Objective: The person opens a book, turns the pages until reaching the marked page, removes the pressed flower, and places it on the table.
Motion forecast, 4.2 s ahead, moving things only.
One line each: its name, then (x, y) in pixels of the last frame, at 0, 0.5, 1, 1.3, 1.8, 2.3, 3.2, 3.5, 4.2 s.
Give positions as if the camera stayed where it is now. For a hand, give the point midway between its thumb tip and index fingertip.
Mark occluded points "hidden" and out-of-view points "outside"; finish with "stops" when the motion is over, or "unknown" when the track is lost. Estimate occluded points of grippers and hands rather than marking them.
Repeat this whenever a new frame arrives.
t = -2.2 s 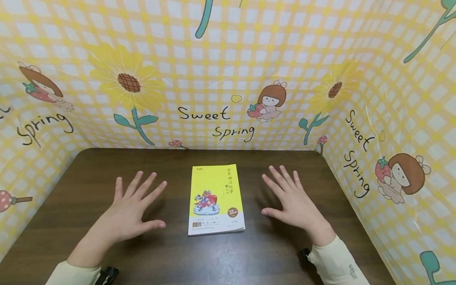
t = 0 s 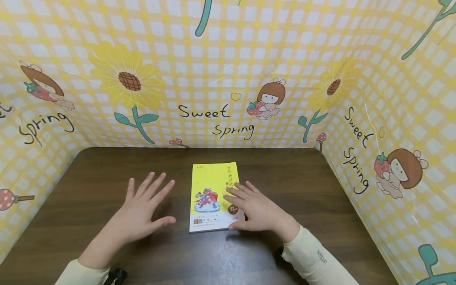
right hand: (219, 211) (221, 215) (222, 216) (224, 216) (225, 219) (226, 215) (223, 208) (223, 208) (230, 194)

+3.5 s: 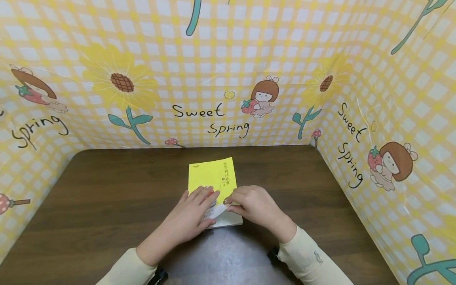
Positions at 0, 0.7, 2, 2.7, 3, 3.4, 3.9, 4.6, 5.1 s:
yellow paperback book: (214, 192) (213, 191) (197, 192) (191, 194) stops
left hand: (210, 205) (211, 204) (181, 206) (180, 207) (181, 207) (181, 209) stops
right hand: (219, 205) (226, 192) (225, 199) (223, 202) (222, 203) (221, 205) (220, 207) (219, 218) (219, 219)

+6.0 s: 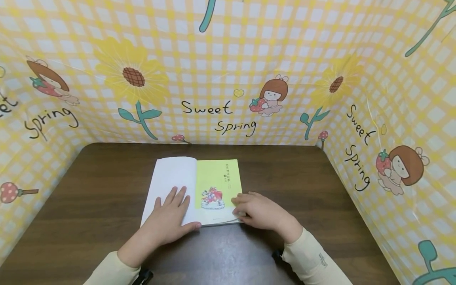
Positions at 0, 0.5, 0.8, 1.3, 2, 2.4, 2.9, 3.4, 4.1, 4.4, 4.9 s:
left hand: (188, 208) (189, 207) (190, 208) (192, 208) (191, 203) (191, 193) (192, 194) (195, 198) (193, 207) stops
right hand: (230, 214) (230, 208) (229, 204) (227, 200) (230, 192) (232, 191) (231, 193) (230, 196) (227, 201) (226, 203) (224, 206)

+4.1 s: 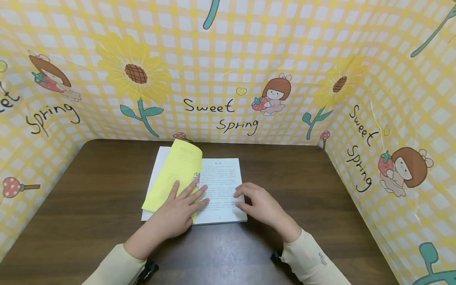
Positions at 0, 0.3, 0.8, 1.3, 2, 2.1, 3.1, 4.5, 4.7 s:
right hand: (228, 200) (227, 201) (225, 205) (225, 211) (224, 213) (224, 213) (231, 212) (227, 196) (225, 195)

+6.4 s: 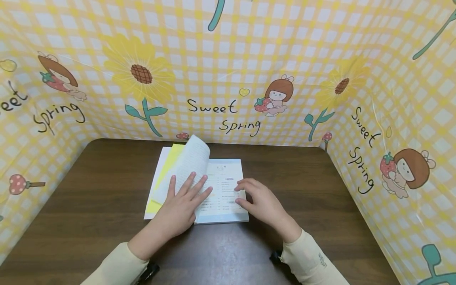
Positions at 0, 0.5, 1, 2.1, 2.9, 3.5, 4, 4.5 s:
left hand: (195, 198) (191, 202) (188, 202) (194, 206) (193, 206) (195, 207) (197, 207) (195, 198)
right hand: (228, 195) (228, 198) (226, 208) (227, 213) (232, 212) (232, 203) (231, 197) (233, 188)

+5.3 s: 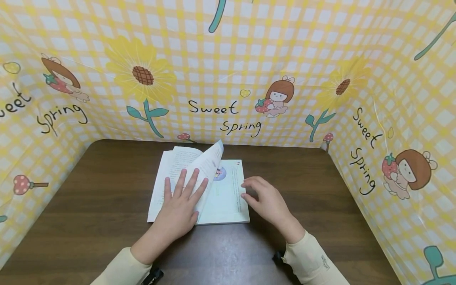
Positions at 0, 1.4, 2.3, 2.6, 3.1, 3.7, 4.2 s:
left hand: (195, 195) (194, 203) (196, 207) stops
right hand: (234, 190) (230, 201) (226, 212) (226, 213) (226, 212) (233, 213) (235, 211)

